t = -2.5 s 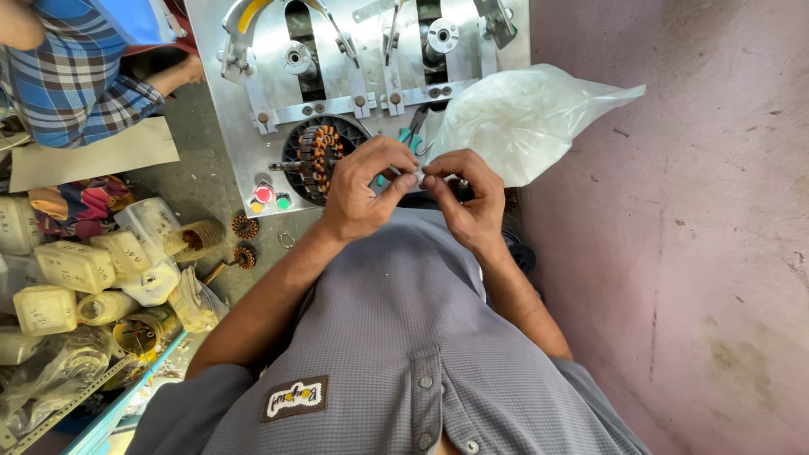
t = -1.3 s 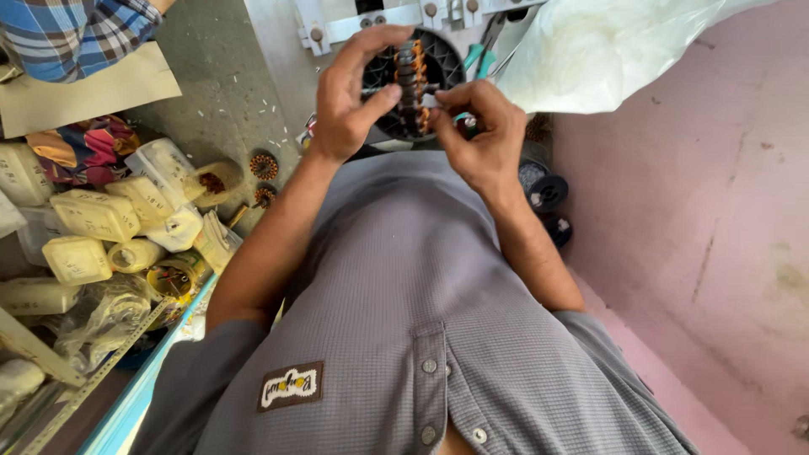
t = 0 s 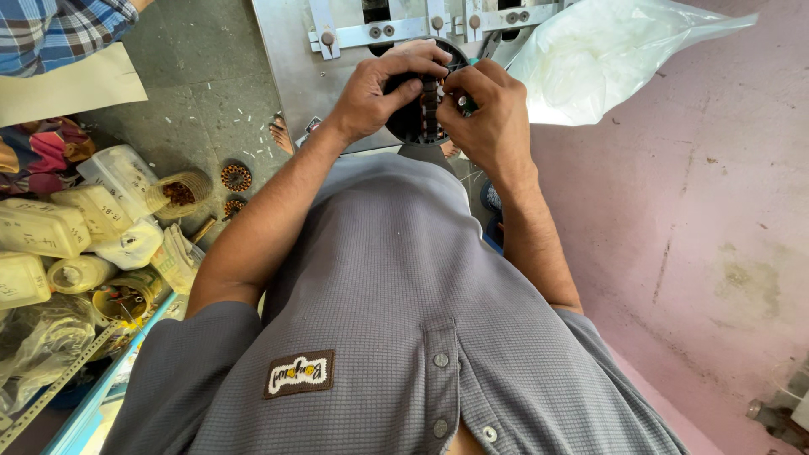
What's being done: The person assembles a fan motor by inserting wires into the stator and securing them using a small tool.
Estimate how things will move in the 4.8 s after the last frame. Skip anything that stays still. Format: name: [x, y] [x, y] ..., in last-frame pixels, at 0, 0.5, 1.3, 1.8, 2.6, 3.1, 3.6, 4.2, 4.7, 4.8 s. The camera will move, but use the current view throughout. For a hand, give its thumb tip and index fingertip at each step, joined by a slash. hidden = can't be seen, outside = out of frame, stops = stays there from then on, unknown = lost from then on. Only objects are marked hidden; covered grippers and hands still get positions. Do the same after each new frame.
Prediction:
small green-handled screwdriver: [463, 102] [483, 85] [476, 73] [529, 88] [470, 137] [467, 125] [469, 130] [472, 117] [498, 95] [497, 92]
left hand: [424, 86]/[443, 73] [424, 105]/[439, 85] [420, 119]/[435, 76] [440, 153]/[434, 47] [424, 118]/[455, 86] [427, 122]/[448, 95] [428, 121]/[449, 94] [431, 120]/[450, 90] [433, 109]/[450, 64] [432, 110]/[447, 38]
right hand: [449, 96]/[450, 85] [447, 109]/[448, 93] [443, 105]/[452, 68] [522, 82]/[558, 65] [455, 135]/[493, 152] [452, 119]/[483, 137] [455, 127]/[487, 142] [458, 119]/[489, 127] [471, 98]/[513, 83] [473, 94]/[510, 81]

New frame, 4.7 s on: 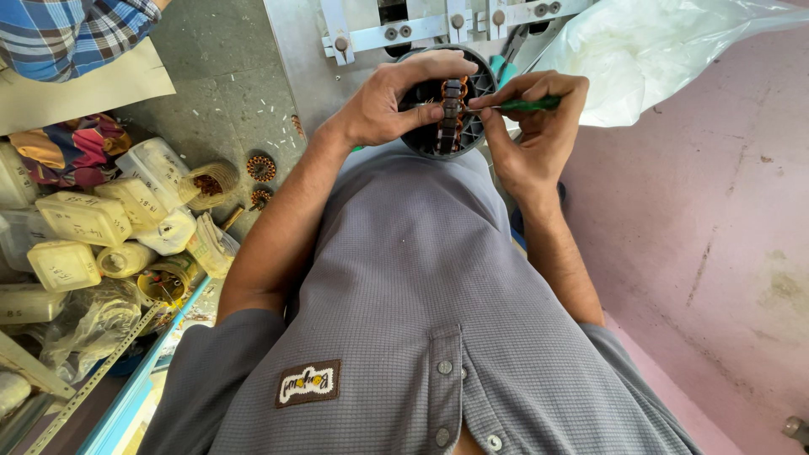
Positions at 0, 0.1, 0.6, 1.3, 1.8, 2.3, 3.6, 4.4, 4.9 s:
copper-wound fan stator with shaft: [451, 109] [451, 107] [454, 115] [474, 100] [458, 104] [460, 104] [445, 28] stops
small green-handled screwdriver: [516, 105] [514, 101] [481, 139] hidden hidden hidden [472, 136] [492, 139] [487, 137]
small white insulation strip: hidden hidden hidden hidden hidden hidden [424, 126] [446, 117] [447, 111]
left hand: [447, 119]/[465, 71] [445, 122]/[461, 44] [446, 127]/[461, 54] [460, 101]/[477, 28] [422, 85]/[451, 33] [424, 67]/[438, 29] [415, 126]/[414, 120] [440, 117]/[440, 103] [442, 111]/[441, 99]
right hand: [487, 107]/[532, 93] [489, 102]/[529, 91] [470, 136]/[488, 146] [614, 50]/[612, 37] [619, 59]/[617, 57] [619, 69]/[623, 61] [436, 130]/[439, 121] [456, 122]/[464, 112] [452, 113]/[462, 107]

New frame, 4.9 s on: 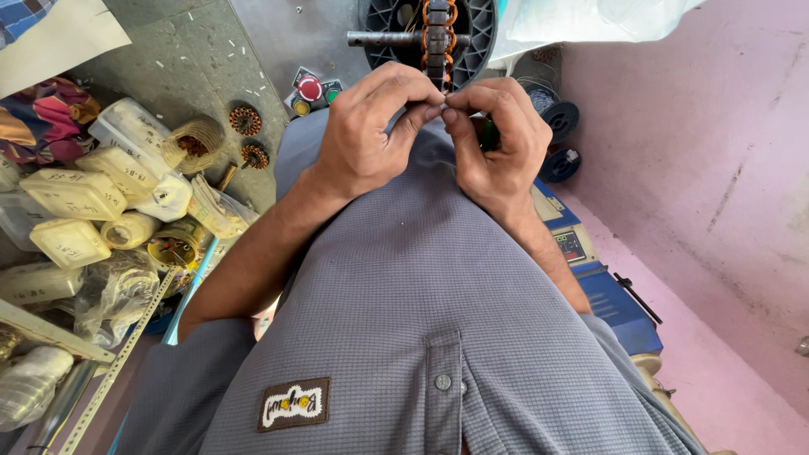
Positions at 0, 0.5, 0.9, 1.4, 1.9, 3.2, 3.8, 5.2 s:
copper-wound fan stator with shaft: [437, 39] [433, 59] [431, 70] [429, 73] [415, 77] [421, 59] [425, 57] [427, 74]
small green-handled screwdriver: [489, 131] [489, 141] [498, 111] [509, 71] [500, 57] [484, 106] [423, 121] [503, 45]
small white insulation strip: [442, 105] [453, 83] [446, 80] [442, 77] [440, 74] hidden hidden hidden
right hand: [448, 104]/[460, 99] [453, 89]/[464, 83] [450, 86]/[454, 84] [457, 77]/[458, 69] [446, 67]/[454, 62] [465, 92]/[526, 104] [412, 107]/[408, 122] [478, 49]/[533, 6]

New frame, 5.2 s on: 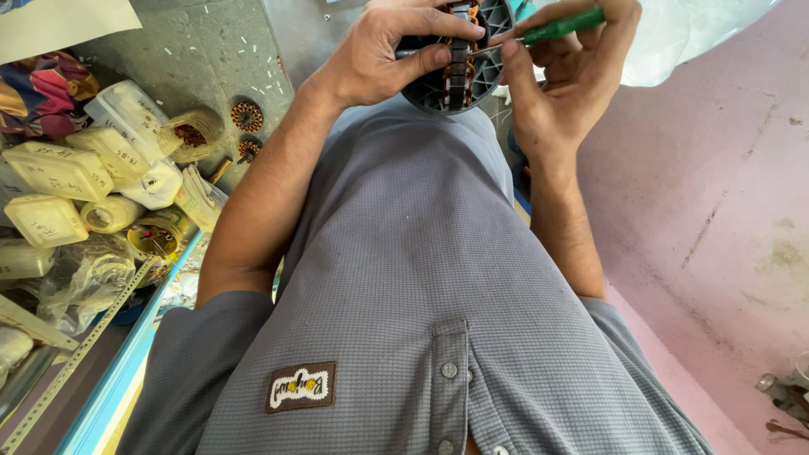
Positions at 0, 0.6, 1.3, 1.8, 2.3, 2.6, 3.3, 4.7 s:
copper-wound fan stator with shaft: [460, 56] [463, 55] [470, 37] [469, 45] [466, 49] [468, 52] [468, 37] [468, 37]
small green-handled screwdriver: [537, 34] [513, 80] hidden hidden hidden hidden [606, 79] [524, 77]
small white insulation strip: hidden hidden hidden hidden hidden [663, 17] [529, 62] [488, 69]
left hand: [454, 59]/[473, 29] [458, 57]/[479, 30] [449, 1]/outside [449, 10]/outside [441, 26]/outside [441, 29]/outside [506, 79]/[517, 44] [478, 64]/[483, 57]
right hand: [511, 38]/outside [493, 61]/[518, 47] [643, 10]/outside [644, 13]/[650, 1] [653, 17]/[658, 10] [657, 14]/[662, 6] [563, 52]/[571, 46] [500, 61]/[506, 51]

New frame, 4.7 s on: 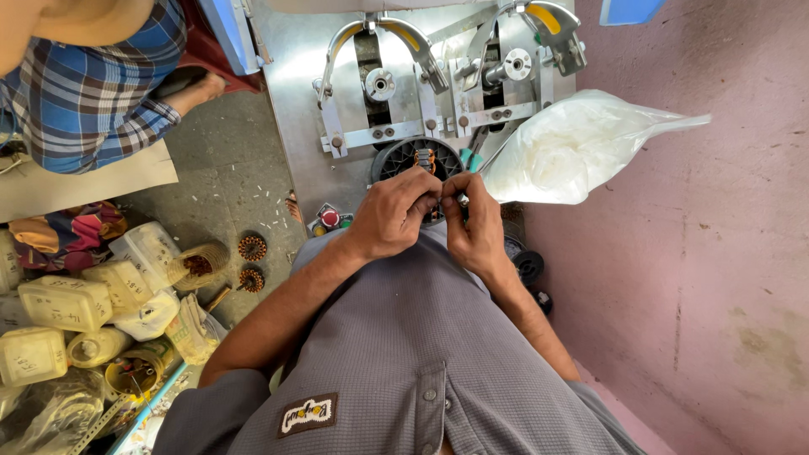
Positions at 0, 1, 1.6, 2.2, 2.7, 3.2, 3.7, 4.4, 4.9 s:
copper-wound fan stator with shaft: [426, 179] [418, 192] stops
small green-handled screwdriver: [464, 205] [459, 219] [452, 208] [471, 187] [465, 181] [497, 177] [478, 208] [466, 220] [450, 223]
left hand: [433, 197]/[436, 193] [420, 201]/[431, 177] [418, 193]/[428, 179] [414, 207]/[426, 181] [414, 206]/[426, 172] [434, 231]/[433, 166] [425, 213]/[431, 173] [418, 202]/[431, 169] [416, 205]/[428, 175]
right hand: [448, 196]/[450, 190] [436, 198]/[438, 194] [435, 196]/[435, 192] [437, 197]/[439, 188] [430, 193]/[442, 179] [504, 175]/[518, 161] [463, 206]/[496, 201] [446, 212]/[476, 216] [440, 218]/[464, 233]

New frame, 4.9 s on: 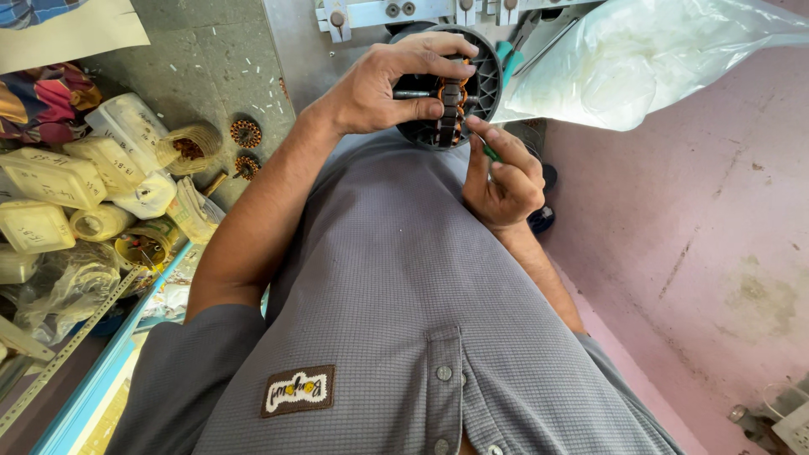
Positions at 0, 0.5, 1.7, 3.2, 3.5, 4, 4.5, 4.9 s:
copper-wound fan stator with shaft: [451, 99] [457, 97] [462, 93] [461, 94] [460, 97] [465, 97] [462, 80] [462, 80]
small green-handled screwdriver: [487, 148] [518, 107] [521, 106] hidden hidden hidden [536, 138] [531, 156]
left hand: [444, 117]/[466, 74] [450, 112]/[472, 68] [457, 98]/[477, 61] [457, 94]/[474, 57] [455, 95]/[471, 55] [459, 95]/[471, 56] [486, 132]/[482, 119] [460, 130]/[465, 128]
right hand: [474, 137]/[505, 164] [501, 98]/[537, 100] [509, 94]/[544, 102] [617, 73]/[615, 70] [613, 76]/[611, 70] [626, 89]/[632, 93] [498, 135]/[508, 129] [490, 126]/[497, 122]

